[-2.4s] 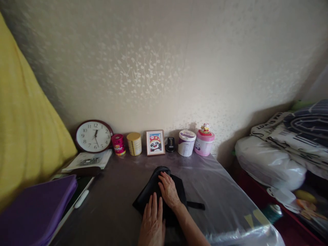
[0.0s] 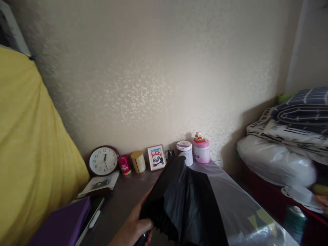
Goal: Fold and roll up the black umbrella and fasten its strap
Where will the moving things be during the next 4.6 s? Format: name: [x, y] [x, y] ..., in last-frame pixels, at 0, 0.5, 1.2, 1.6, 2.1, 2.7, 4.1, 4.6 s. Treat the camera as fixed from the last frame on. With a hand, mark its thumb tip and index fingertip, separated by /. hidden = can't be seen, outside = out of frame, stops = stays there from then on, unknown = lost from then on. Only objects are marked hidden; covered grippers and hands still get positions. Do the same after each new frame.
black folding umbrella: [179, 202] [168, 207] [172, 208] [170, 208] [168, 209] [169, 212] [166, 213] [165, 213]
left hand: [153, 222]/[151, 192] [154, 232]/[149, 204] [157, 237]/[154, 207] [158, 236]/[155, 207] [158, 239]/[154, 211] [156, 242]/[156, 219] [153, 244]/[155, 217] [153, 243]/[154, 217]

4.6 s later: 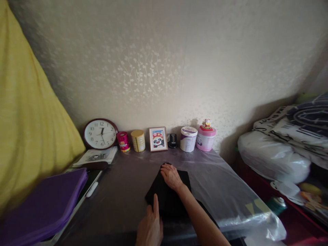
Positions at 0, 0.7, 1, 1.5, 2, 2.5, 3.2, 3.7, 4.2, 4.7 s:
left hand: [154, 218]/[155, 196] [156, 216]/[155, 195] [156, 217]/[155, 196] [156, 216]/[154, 196] [156, 215]/[154, 200] [162, 209]/[165, 197] [162, 207]/[162, 191] [161, 208]/[162, 190] [161, 205]/[161, 190] [163, 210]/[160, 190]
right hand: [162, 174]/[159, 173] [188, 187]/[188, 184] unknown

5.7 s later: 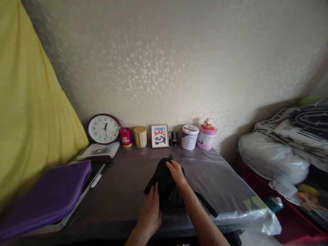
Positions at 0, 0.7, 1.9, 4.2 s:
left hand: [153, 211]/[157, 186] [153, 209]/[154, 191] [152, 208]/[154, 186] [152, 204]/[154, 193]

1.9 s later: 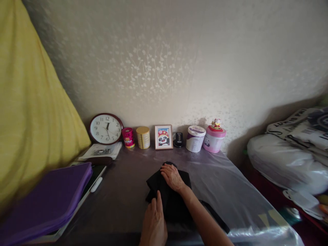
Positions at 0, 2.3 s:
left hand: [155, 219]/[158, 193] [156, 215]/[157, 202]

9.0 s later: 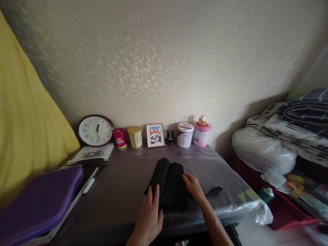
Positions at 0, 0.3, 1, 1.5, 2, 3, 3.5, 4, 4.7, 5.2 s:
black folding umbrella: [169, 184] [168, 184] [164, 185] [164, 185] [163, 184] [163, 187] [164, 185] [163, 184] stops
left hand: [158, 208]/[157, 186] [154, 210]/[154, 187] [152, 213]/[154, 192] [153, 209]/[153, 187] [151, 210]/[153, 189] [151, 210]/[149, 192] [152, 207]/[149, 192] [152, 206]/[149, 191] [152, 207]/[151, 196] [154, 203]/[150, 193]
right hand: [184, 175]/[182, 176] [180, 179]/[180, 180] [156, 168]/[158, 164] [154, 170]/[154, 167] [154, 181]/[150, 181] [154, 173]/[152, 174] [185, 173]/[182, 173] [175, 178]/[176, 173] unknown

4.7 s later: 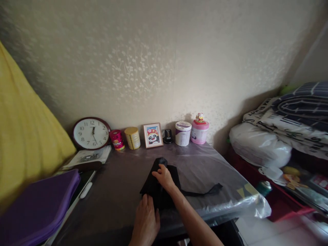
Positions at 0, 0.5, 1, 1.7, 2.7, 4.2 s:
left hand: [152, 207]/[151, 196] [154, 204]/[150, 193] [158, 198]/[158, 186] [155, 201]/[156, 184] [156, 200]/[156, 184] unknown

